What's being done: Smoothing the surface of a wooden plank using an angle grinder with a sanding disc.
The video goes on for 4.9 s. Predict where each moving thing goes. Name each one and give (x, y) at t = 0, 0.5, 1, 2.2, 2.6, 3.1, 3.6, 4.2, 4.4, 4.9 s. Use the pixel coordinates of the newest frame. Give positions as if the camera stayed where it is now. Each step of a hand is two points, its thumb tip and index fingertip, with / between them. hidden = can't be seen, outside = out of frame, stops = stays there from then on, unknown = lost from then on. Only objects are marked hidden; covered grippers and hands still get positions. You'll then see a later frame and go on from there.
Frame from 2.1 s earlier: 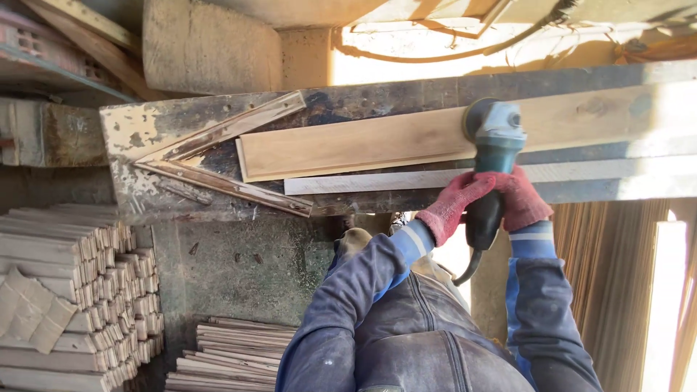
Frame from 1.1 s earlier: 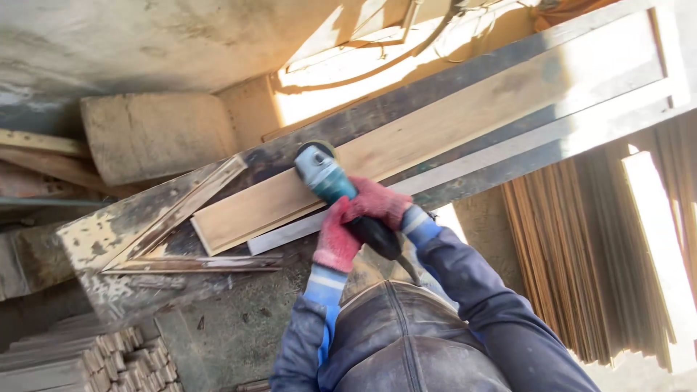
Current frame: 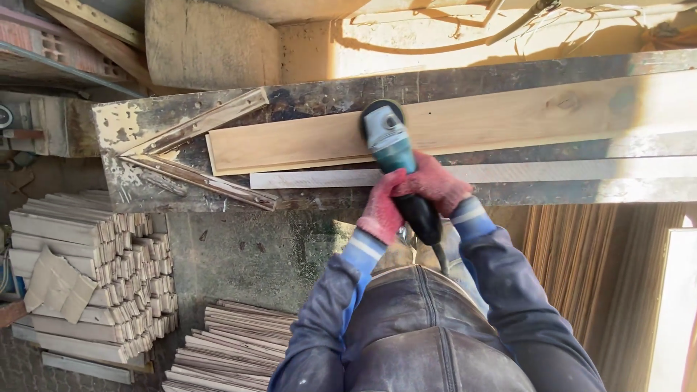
teal angle grinder with sanding disc: (397, 163) (457, 182) (476, 171) outside (667, 148) outside outside (664, 136) (567, 141) (416, 158)
left hand: (396, 174)/(409, 172) (458, 196)/(464, 196) (474, 184)/(474, 184) (470, 111)/(469, 97) (467, 113)/(467, 99) (474, 114)/(474, 100) (477, 115)/(477, 101) (322, 127)/(314, 113) (320, 134)/(307, 109) (330, 132)/(316, 109)
right hand: (385, 191)/(390, 164) (449, 210)/(450, 184) (468, 202)/(470, 174) (681, 160)/(674, 145) (646, 165)/(647, 147) outside outside (653, 154)/(638, 138) (553, 162)/(554, 144) (398, 188)/(406, 161)

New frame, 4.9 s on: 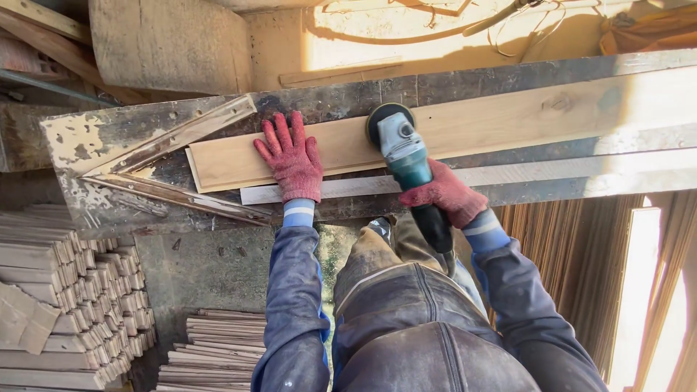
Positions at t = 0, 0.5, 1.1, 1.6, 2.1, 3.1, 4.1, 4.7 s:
teal angle grinder with sanding disc: (412, 171) (592, 153) (356, 193) (457, 192) (348, 197) (451, 146) (486, 138) (296, 169)
left hand: (315, 140)/(298, 114) (313, 148)/(291, 120) (267, 159)/(247, 131) (263, 157)/(245, 130) (265, 160)/(249, 132) (262, 185)/(237, 160) (266, 189)/(244, 163) (257, 192)/(242, 173)
right hand: (394, 203)/(401, 173) (582, 165)/(570, 156) (332, 221)/(346, 194) (434, 202)/(445, 188) (329, 233)/(341, 201) (439, 168)/(442, 146) (469, 149)/(472, 139) (282, 202)/(288, 173)

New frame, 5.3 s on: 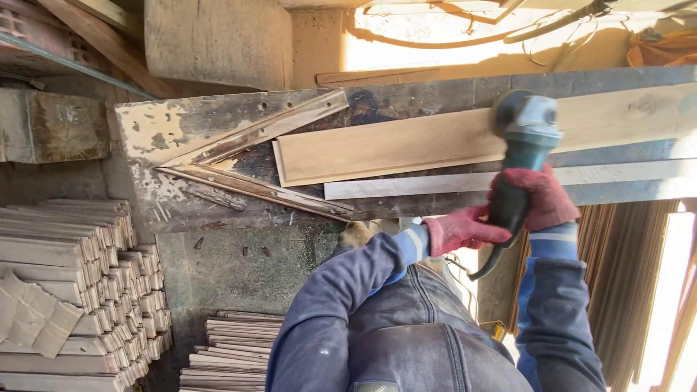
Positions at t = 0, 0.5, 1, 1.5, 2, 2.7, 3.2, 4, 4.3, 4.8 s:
teal angle grinder with sanding disc: (523, 159) (434, 165) (666, 150) (483, 157) (382, 192) outside (572, 149) (354, 208) (468, 191) (608, 175)
left hand: (501, 238)/(508, 225) (484, 231)/(468, 217) (652, 235)/(627, 217) (523, 222)/(504, 208) (444, 225)/(432, 217) outside/(695, 206) (590, 223)/(565, 206) (420, 246)/(409, 237) (517, 252)/(501, 238) (629, 248)/(611, 235)
right hand: (511, 176)/(512, 158) (420, 195)/(424, 164) (651, 164)/(645, 152) (472, 192)/(474, 168) (375, 223)/(370, 192) outside (558, 176)/(559, 157) (347, 245)/(347, 210) (460, 227)/(459, 199) (605, 198)/(596, 174)

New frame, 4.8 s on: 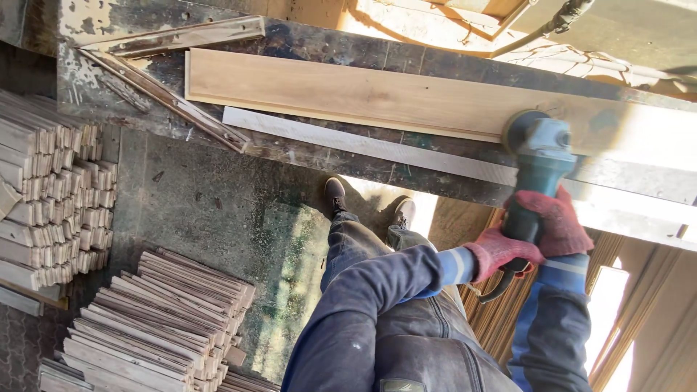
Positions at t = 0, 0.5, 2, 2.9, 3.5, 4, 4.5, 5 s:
teal angle grinder with sanding disc: (536, 180) (526, 158) outside outside (696, 173) outside outside (646, 175)
left hand: (537, 258)/(531, 246) (513, 236)/(510, 224) outside outside (679, 263)/(653, 244) outside/(694, 238) outside (649, 265)/(619, 247)
right hand: (521, 198)/(525, 177) (513, 174)/(514, 161) outside outside outside outside outside (668, 195)/(651, 172)

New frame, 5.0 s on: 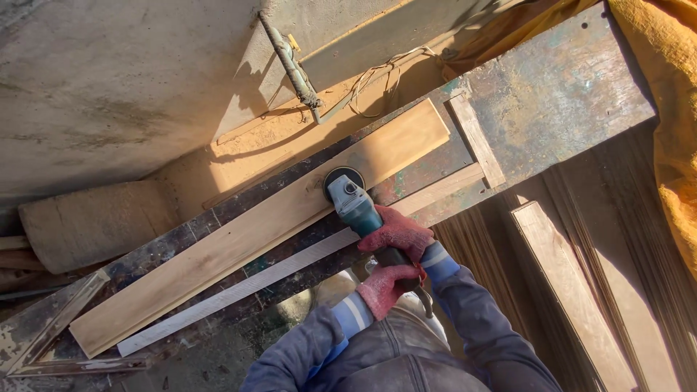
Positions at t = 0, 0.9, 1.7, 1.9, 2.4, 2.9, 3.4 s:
teal angle grinder with sanding disc: (364, 219) (487, 219) (504, 305) (521, 281) (574, 189) (551, 124) (559, 97)
left hand: (425, 273)/(415, 260) (466, 303)/(463, 266) (478, 377)/(473, 320) (488, 355)/(481, 301) (538, 268)/(518, 241) (537, 207)/(511, 190) (515, 198)/(515, 205)
right hand: (351, 250)/(354, 224) (488, 253)/(462, 212) (489, 327)/(497, 297) (494, 302)/(505, 271) (559, 214)/(553, 186) (532, 140)/(538, 130) (549, 118)/(530, 119)

